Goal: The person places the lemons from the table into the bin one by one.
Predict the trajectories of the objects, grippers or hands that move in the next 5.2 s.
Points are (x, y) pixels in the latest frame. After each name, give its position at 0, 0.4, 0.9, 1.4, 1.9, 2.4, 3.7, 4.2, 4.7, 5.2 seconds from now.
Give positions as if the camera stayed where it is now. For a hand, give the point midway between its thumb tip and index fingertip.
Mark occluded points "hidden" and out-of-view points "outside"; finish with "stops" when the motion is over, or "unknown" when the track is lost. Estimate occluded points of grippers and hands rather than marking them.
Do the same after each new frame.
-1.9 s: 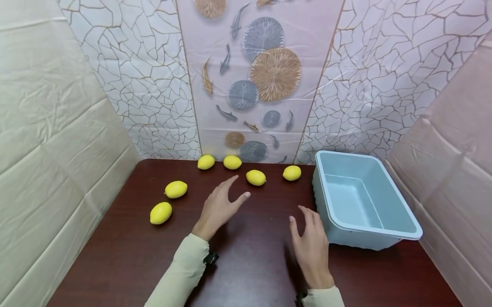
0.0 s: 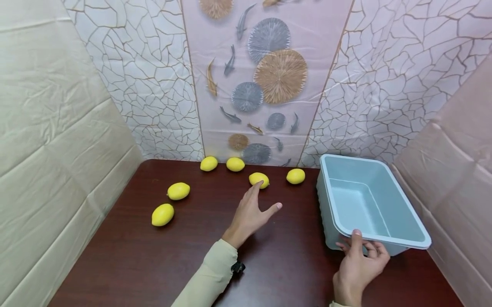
light blue plastic bin: (369, 206) (370, 207) (368, 212) (366, 216) (362, 222) (361, 225) (353, 226) (349, 226) (345, 226) (338, 225)
left hand: (277, 191) (286, 195) (297, 199) (308, 199) (314, 194) (314, 187) (307, 179) (299, 181) (293, 185) (287, 190)
right hand: (368, 233) (366, 234) (364, 242) (360, 251) (356, 257) (356, 264) (358, 267) (362, 266) (375, 266) (387, 260)

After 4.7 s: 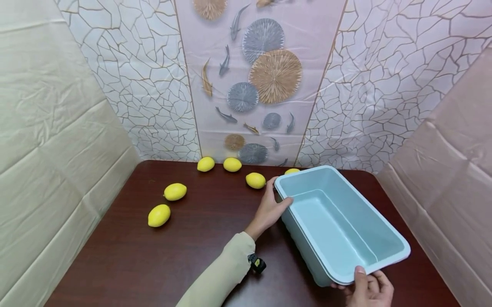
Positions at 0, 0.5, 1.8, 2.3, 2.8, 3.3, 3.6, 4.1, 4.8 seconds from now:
light blue plastic bin: (340, 225) (333, 225) (324, 221) (324, 219) (324, 219) (321, 220) (315, 220) (309, 220) (301, 221)
left hand: (289, 185) (283, 190) (272, 206) (272, 192) (276, 186) (272, 192) (266, 196) (260, 201) (252, 206)
right hand: (369, 265) (381, 259) (386, 237) (385, 232) (385, 231) (382, 230) (377, 227) (370, 222) (361, 221)

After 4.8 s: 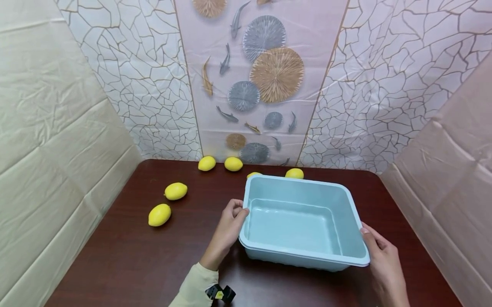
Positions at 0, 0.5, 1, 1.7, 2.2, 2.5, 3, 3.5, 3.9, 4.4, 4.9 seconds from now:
light blue plastic bin: (302, 223) (294, 223) (286, 223) (271, 222) (262, 221) (256, 219) (253, 216) (252, 213) stops
left hand: (252, 206) (245, 207) (237, 208) (222, 208) (214, 208) (209, 207) (206, 204) (207, 200) (207, 196) (202, 194) (188, 191)
right hand: (364, 223) (355, 221) (346, 221) (329, 217) (318, 210) (312, 209) (307, 201) (305, 197) (304, 196) stops

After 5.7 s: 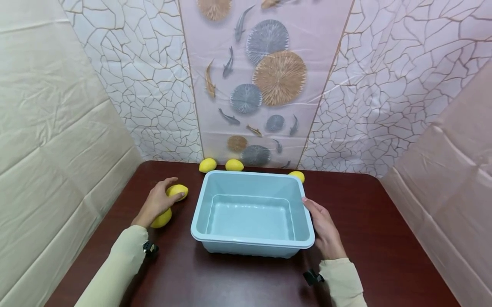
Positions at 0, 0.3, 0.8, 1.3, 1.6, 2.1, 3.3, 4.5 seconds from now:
yellow lemon: (178, 192) (177, 192) (179, 194) (180, 192) (181, 190) (181, 188) (186, 181) (199, 180)
left hand: (187, 185) (187, 188) (187, 191) (187, 190) (188, 187) (189, 185) (195, 178) (208, 178)

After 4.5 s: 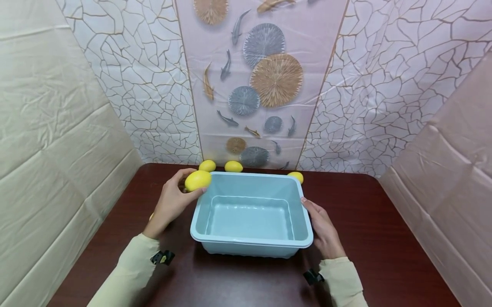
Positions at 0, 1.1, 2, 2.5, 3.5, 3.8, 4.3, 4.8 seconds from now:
yellow lemon: (198, 181) (216, 184) (217, 187) (222, 189) (242, 218) stops
left hand: (207, 179) (223, 184) (227, 188) (229, 191) (231, 192) (231, 192) (229, 188) (222, 188)

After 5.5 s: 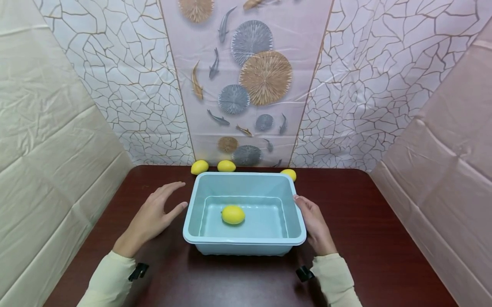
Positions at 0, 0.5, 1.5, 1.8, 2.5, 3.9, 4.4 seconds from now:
yellow lemon: (150, 220) (150, 220) (153, 219) (154, 220) (156, 219) (157, 210) (157, 206)
left hand: (191, 194) (180, 202) (167, 214) (166, 216) (166, 218) (166, 206) (169, 203)

